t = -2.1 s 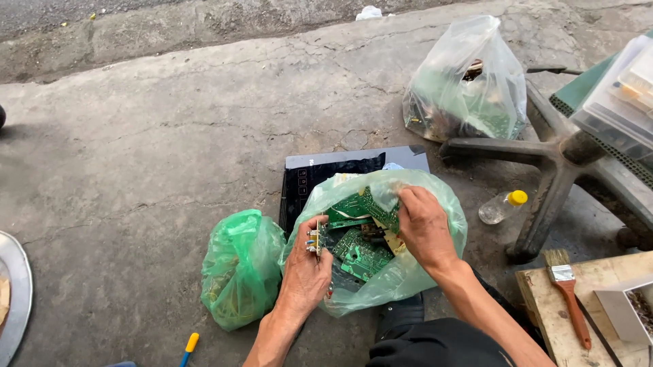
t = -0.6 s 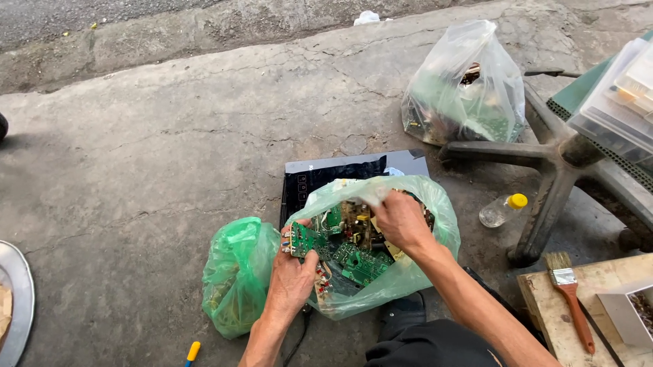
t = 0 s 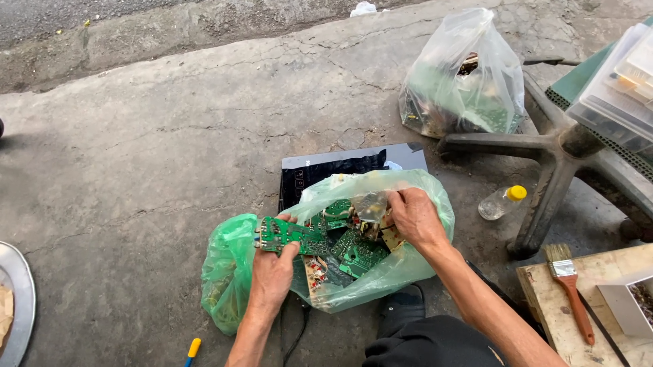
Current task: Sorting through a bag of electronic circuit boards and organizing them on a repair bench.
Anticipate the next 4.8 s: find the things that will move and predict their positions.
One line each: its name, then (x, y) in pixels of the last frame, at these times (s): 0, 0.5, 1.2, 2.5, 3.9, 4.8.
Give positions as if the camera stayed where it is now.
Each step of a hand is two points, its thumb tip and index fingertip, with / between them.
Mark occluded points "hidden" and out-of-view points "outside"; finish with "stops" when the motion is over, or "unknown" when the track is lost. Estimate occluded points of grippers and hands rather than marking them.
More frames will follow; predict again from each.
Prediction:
long yellow circuit board with heatsink and copper coil: (301, 240) (332, 240) (370, 240) (447, 255) (397, 273) (518, 264)
left hand: (295, 245)/(293, 218) (347, 254)/(330, 219) (308, 250)/(309, 211) (336, 247)/(334, 228) (319, 245)/(348, 232) (368, 206)/(422, 208)
right hand: (388, 192)/(392, 215) (374, 255)/(361, 227) (393, 244)/(387, 239) (514, 252)/(499, 243) (419, 350)/(423, 282) (579, 294)/(572, 281)

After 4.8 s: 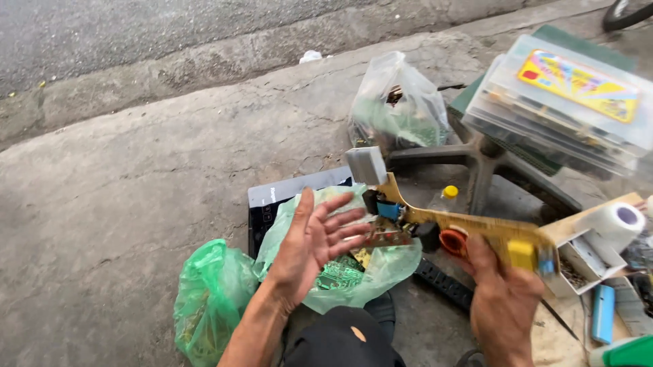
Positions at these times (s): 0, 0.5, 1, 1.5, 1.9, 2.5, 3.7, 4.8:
pale green plastic bag of circuit boards: (337, 250) (337, 250) (337, 250) (337, 250) (337, 250) (349, 248) (342, 238) (333, 237)
long yellow circuit board with heatsink and copper coil: (434, 230) (448, 230) (454, 229) (378, 240) (267, 218) (276, 298) (269, 240) (262, 270)
left hand: (306, 193)/(355, 198) (321, 288)/(326, 278) (354, 234)/(346, 238) (295, 240)/(317, 230) (221, 229)/(226, 220) (237, 286)/(267, 275) (235, 242)/(257, 229) (229, 256)/(258, 242)
right hand: (474, 242)/(472, 236) (491, 228)/(479, 228) (499, 228)/(495, 224) (406, 213)/(396, 215) (332, 220)/(319, 219) (347, 303)/(353, 288) (348, 215)/(356, 200) (338, 231)/(343, 236)

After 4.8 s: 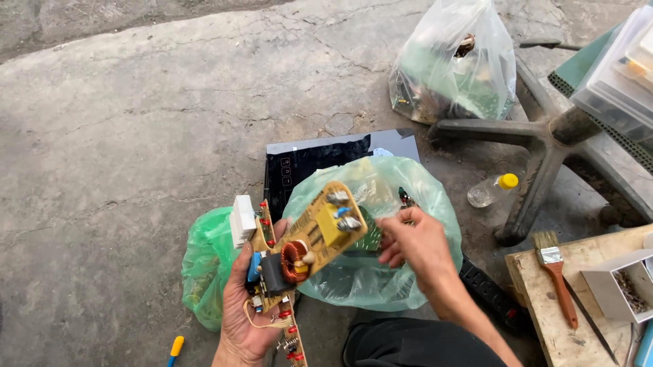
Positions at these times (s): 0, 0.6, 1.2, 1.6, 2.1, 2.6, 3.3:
pale green plastic bag of circuit boards: (373, 232) (375, 234) (384, 224) (389, 227) (397, 226) (391, 227) (397, 219)
long yellow circuit board with heatsink and copper coil: (286, 263) (275, 230) (287, 232) (296, 239) (305, 258) (319, 253) (314, 241)
small yellow circuit board with LCD screen: hidden hidden hidden hidden (417, 241) (404, 256) (454, 232)
left hand: (248, 245)/(282, 225) (238, 226)/(262, 220) (247, 217)/(282, 198) (258, 217)/(295, 200) (268, 228)/(307, 212) (282, 224)/(313, 207) (275, 214)/(304, 198)
right hand: (380, 224)/(385, 231) (383, 247)/(371, 233) (392, 169)/(414, 125) (401, 239)/(406, 216) (439, 250)/(445, 224) (395, 268)/(423, 261) (479, 242)/(480, 239)

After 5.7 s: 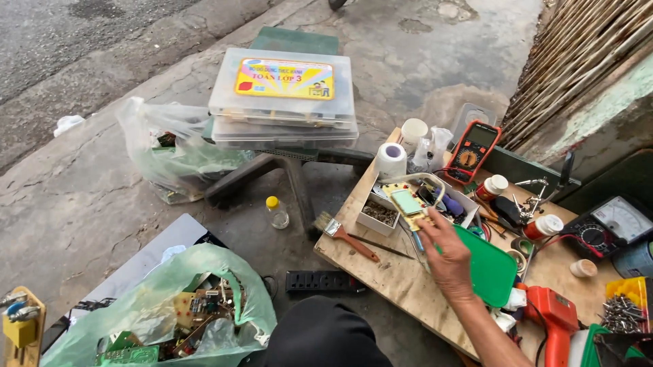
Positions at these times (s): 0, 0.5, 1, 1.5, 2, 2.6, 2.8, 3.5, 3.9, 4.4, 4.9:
pale green plastic bag of circuit boards: (173, 316) (173, 316) (173, 316) (173, 327) (164, 312) (164, 323) (153, 328) (182, 336) (182, 339) (173, 340) (199, 336)
small yellow circuit board with LCD screen: (407, 204) (395, 212) (391, 220) stops
right hand: (420, 232)/(417, 221) (404, 241)/(398, 230) (402, 247)/(396, 236) (183, 309)/(184, 309) (162, 261)/(161, 268) (140, 324)/(125, 320) (118, 359)/outside (162, 360)/(185, 310) (161, 344)/(174, 313) outside/(158, 353) (194, 310)/(196, 324)

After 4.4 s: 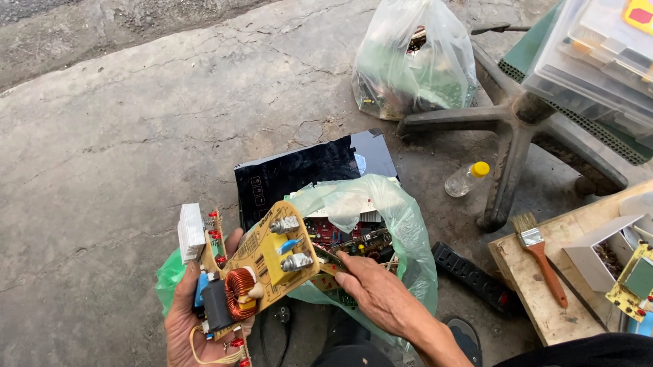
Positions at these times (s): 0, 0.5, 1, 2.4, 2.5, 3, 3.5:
long yellow circuit board with heatsink and copper coil: (235, 292) (236, 285) (250, 257) (245, 223) (256, 213) (258, 192) (265, 273)
red circuit board with heatsink: (342, 228) (342, 228) hidden (346, 199) (356, 194) (423, 203) (500, 188)
left hand: (193, 262)/(238, 236) (188, 256)/(232, 229) (195, 235)/(232, 209) (190, 219)/(230, 193) (194, 214)/(226, 189) (200, 203)/(218, 183) (202, 251)/(209, 234)
right hand: (339, 274)/(337, 250) (364, 228)/(362, 241) (349, 217)/(345, 208) (377, 205)/(373, 187) (390, 203)/(386, 187) (454, 224)/(463, 166) (566, 222)/(582, 164)

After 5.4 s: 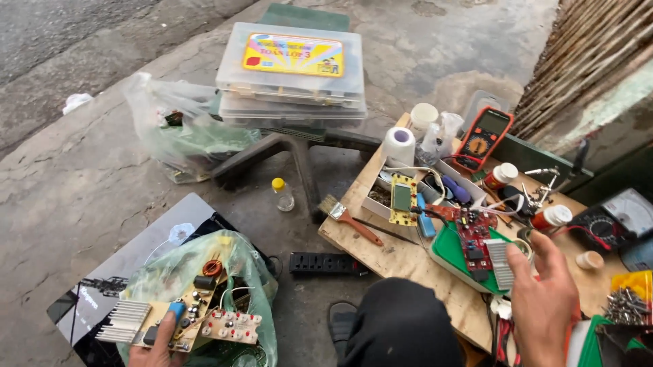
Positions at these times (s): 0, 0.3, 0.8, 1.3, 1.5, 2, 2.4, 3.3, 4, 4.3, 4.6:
pale green plastic bag of circuit boards: (204, 298) (204, 298) (204, 298) (204, 298) (204, 298) (204, 298) (184, 322) (154, 311) (208, 295) (213, 300) (205, 301)
long yellow circuit board with heatsink and copper coil: (194, 296) (195, 303) (172, 306) (157, 310) (149, 311) (200, 258) (185, 309) (162, 292) (167, 282) (160, 282) (151, 272)
left hand: (172, 310)/(151, 327) (182, 320)/(172, 328) (134, 335)/(143, 321) (124, 338)/(129, 329) (106, 339)/(115, 316) (191, 360)/(108, 335) (44, 337)/(57, 346) outside (150, 341)/(106, 322) (163, 317)/(161, 294) (131, 282)/(119, 266)
right hand: (511, 248)/(531, 232) (241, 310)/(235, 292) (166, 366)/(159, 305) (227, 322)/(238, 322) outside/(162, 313) (186, 288)/(198, 266) (187, 341)/(179, 303) (163, 282)/(159, 277) (202, 243)/(179, 227) (202, 266)/(199, 259) (198, 261)/(193, 256)

